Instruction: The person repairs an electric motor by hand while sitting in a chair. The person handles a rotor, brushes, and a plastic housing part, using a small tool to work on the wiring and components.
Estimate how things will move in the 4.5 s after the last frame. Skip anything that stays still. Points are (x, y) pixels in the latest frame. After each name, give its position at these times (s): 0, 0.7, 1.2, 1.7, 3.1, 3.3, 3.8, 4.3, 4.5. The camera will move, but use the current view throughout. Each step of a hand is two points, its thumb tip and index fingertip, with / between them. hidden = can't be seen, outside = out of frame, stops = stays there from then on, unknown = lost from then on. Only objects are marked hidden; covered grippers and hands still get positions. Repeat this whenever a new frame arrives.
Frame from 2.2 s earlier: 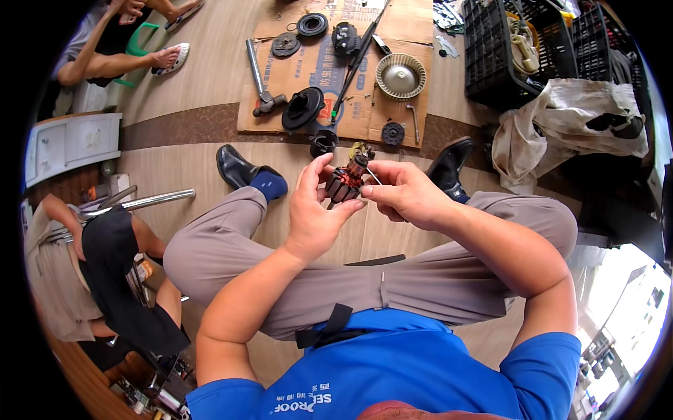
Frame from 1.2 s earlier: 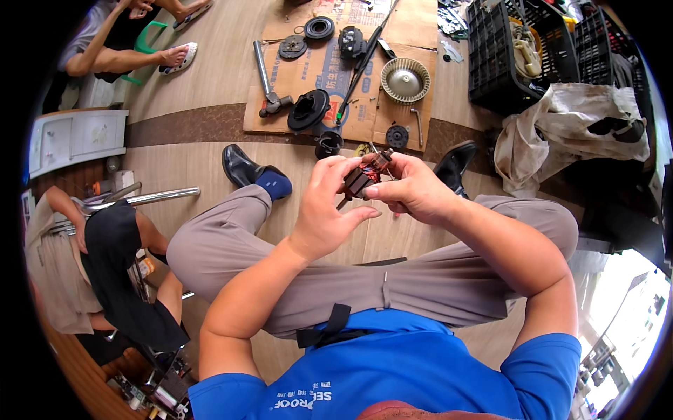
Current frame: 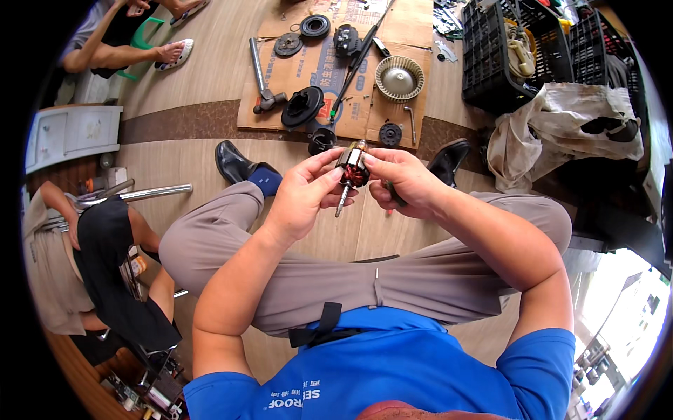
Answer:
motor rotor with copper windings: (353, 168) (352, 171) (347, 178) (321, 156) (349, 173) stops
small green-handled screwdriver: (391, 190) (387, 191) (387, 198) (367, 152) (383, 143) (384, 142) (383, 143) stops
left hand: (337, 170)/(344, 152) (337, 170)/(344, 157) (341, 171)/(347, 166) (295, 149)/(334, 144) (338, 198)/(341, 142) (344, 196)/(343, 140) (344, 196)/(343, 147) stops
right hand: (366, 155)/(359, 163) (367, 156)/(360, 167) (361, 158)/(355, 175) (368, 157)/(358, 152) (369, 161)/(363, 158) (370, 161)/(361, 159) (371, 161)/(359, 157) (370, 162)/(357, 149) (370, 163)/(354, 149)

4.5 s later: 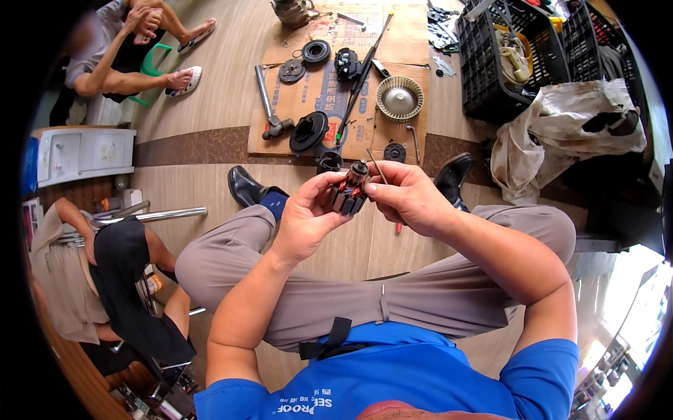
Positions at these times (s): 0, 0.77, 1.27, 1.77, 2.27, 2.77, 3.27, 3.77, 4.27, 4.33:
motor rotor with copper windings: (348, 195) (348, 195) (348, 196) (335, 205) (318, 186) (321, 184) (321, 196) (339, 198) stops
small green-handled screwdriver: (379, 170) (378, 169) (378, 171) (362, 180) (342, 155) (341, 157) (342, 198) (356, 203) (359, 213) (359, 213)
left hand: (347, 215)/(344, 173) (347, 216)/(344, 173) (349, 215)/(344, 174) (345, 227)/(336, 179) (315, 186)/(314, 160) (313, 182)/(316, 162) (344, 207)/(329, 180) (364, 214)/(346, 184) stops
right hand: (368, 185)/(353, 172) (367, 186)/(354, 172) (366, 187)/(352, 174) (352, 199)/(337, 184) (339, 177)/(337, 171) (336, 182)/(330, 175) (353, 211)/(357, 210) (369, 216)/(376, 216) (368, 222)/(373, 228) (368, 221)/(372, 227)

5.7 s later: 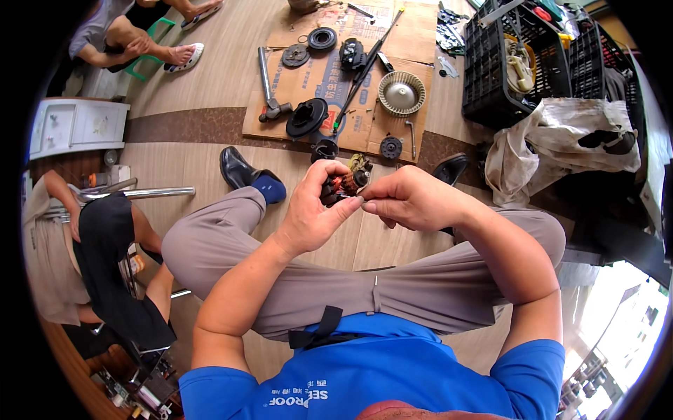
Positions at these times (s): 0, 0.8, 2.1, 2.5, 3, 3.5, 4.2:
motor rotor with copper windings: (339, 188) (337, 188) (336, 188) (339, 189) (325, 173) (318, 167) (267, 138)
small green-handled screwdriver: (355, 197) (352, 197) (348, 196) (351, 197) (362, 172) (370, 160) (406, 162)
left hand: (357, 200)/(348, 173) (357, 200)/(346, 173) (350, 199)/(343, 175) (354, 200)/(345, 174) (296, 153)/(326, 148) (291, 151)/(320, 143) (227, 134)/(266, 122)
right hand: (370, 208)/(367, 212) (368, 207)/(366, 214) (362, 208)/(367, 212) (365, 206)/(368, 215) (371, 185)/(364, 190) (375, 177)/(370, 173) (411, 171)/(407, 168)

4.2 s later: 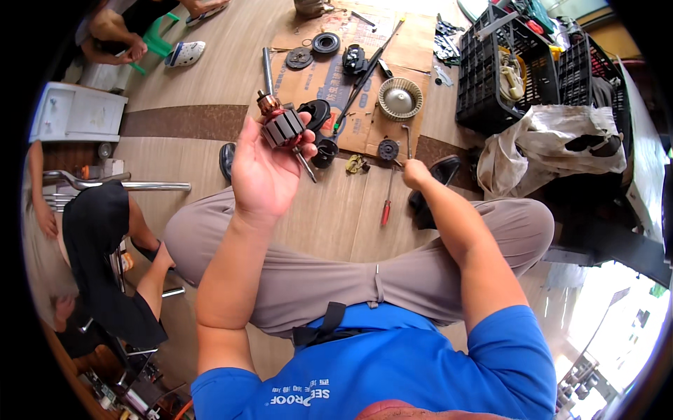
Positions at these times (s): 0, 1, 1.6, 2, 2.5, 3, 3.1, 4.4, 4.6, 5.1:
motor rotor with copper windings: (283, 127) (205, 128) (214, 135) (215, 150) (104, 212) (203, 186) (205, 185) (224, 151) stops
small green-handled screwdriver: (400, 164) (369, 144) stops
left hand: (245, 121)/(282, 112) (182, 121)/(194, 110) (196, 123)/(205, 120) (192, 134)/(204, 130) (69, 222)/(89, 176) (167, 170)/(190, 153) (171, 171)/(195, 156) (186, 144)/(216, 127) (198, 147)/(224, 133) (191, 150)/(215, 131)
right hand: (403, 174)/(399, 170) (375, 179)/(379, 168) (398, 73)/(401, 50) (402, 80)/(405, 50) (425, 106)/(429, 82) (420, 134)/(419, 94) (418, 136)/(418, 96) (395, 146)/(390, 110) (398, 162)/(389, 120) (524, 96)/(517, 64)

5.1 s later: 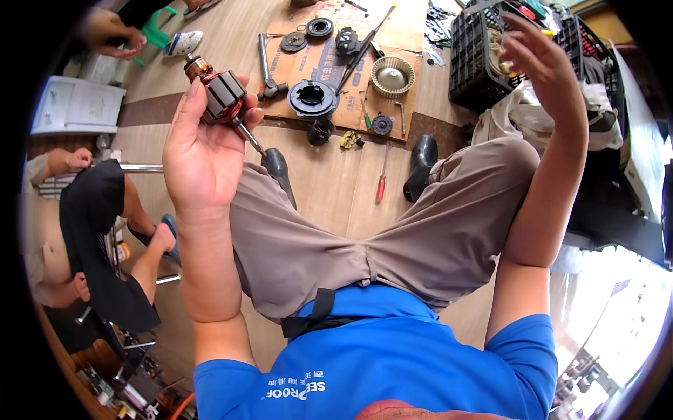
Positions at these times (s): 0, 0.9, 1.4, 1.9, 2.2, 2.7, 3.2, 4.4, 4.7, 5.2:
motor rotor with copper windings: (221, 97) (195, 113) (194, 115) (186, 115) (188, 62) (194, 67) (236, 74) (295, 133) (298, 134) (306, 144)
small black round end plate: (382, 125) (382, 125) (382, 125) (382, 125) (382, 125) (383, 130) (368, 112) (330, 121) (332, 117) (337, 131)
left hand: (189, 90)/(212, 77) (178, 105)/(187, 103) (176, 107)/(186, 103) (169, 106)/(180, 100) (168, 61)/(185, 49) (177, 60)/(193, 53) (223, 59)/(233, 60) (311, 137)/(310, 118) (314, 133)/(314, 121) (318, 138)/(319, 136)
right hand: (503, 44)/(494, 19) (490, 142)/(483, 142) (484, 168)/(478, 174) (514, 158)/(508, 167) (484, 48)/(483, 53) (387, 133)/(396, 136) (373, 113)/(373, 112) (353, 135)/(352, 122) (348, 130)/(349, 122) (344, 136)/(339, 137)

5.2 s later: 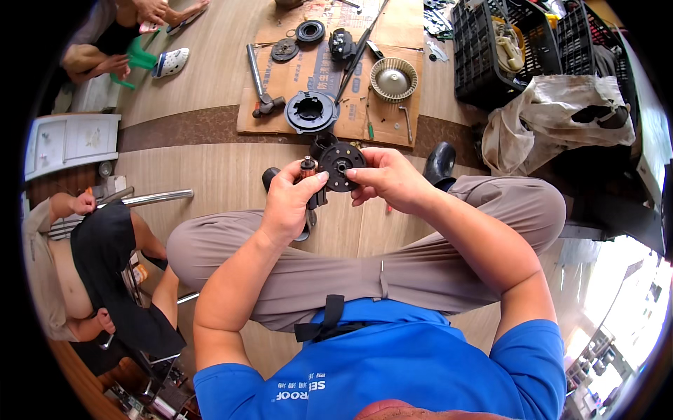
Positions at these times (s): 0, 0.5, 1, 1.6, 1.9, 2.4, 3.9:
motor rotor with copper windings: (310, 181) (314, 180) (313, 183) (319, 187) (319, 185) (316, 183) (279, 185)
small black round end plate: (342, 167) (343, 170) (341, 170) (347, 174) (347, 174) (346, 170) (276, 155)
red-handled screwdriver: (389, 208) hidden hidden hidden hidden hidden (385, 188)
left hand: (322, 174)/(323, 170) (325, 175)/(324, 171) (324, 172)/(325, 170) (329, 175)/(331, 173) (330, 176)/(331, 172) (328, 174)/(329, 170) (278, 153)/(280, 148)
right hand: (349, 171)/(344, 170) (348, 171)/(345, 175) (351, 164)/(344, 173) (348, 167)/(342, 175) (349, 167)/(345, 178) (355, 152)/(340, 174) (387, 196)/(386, 193)

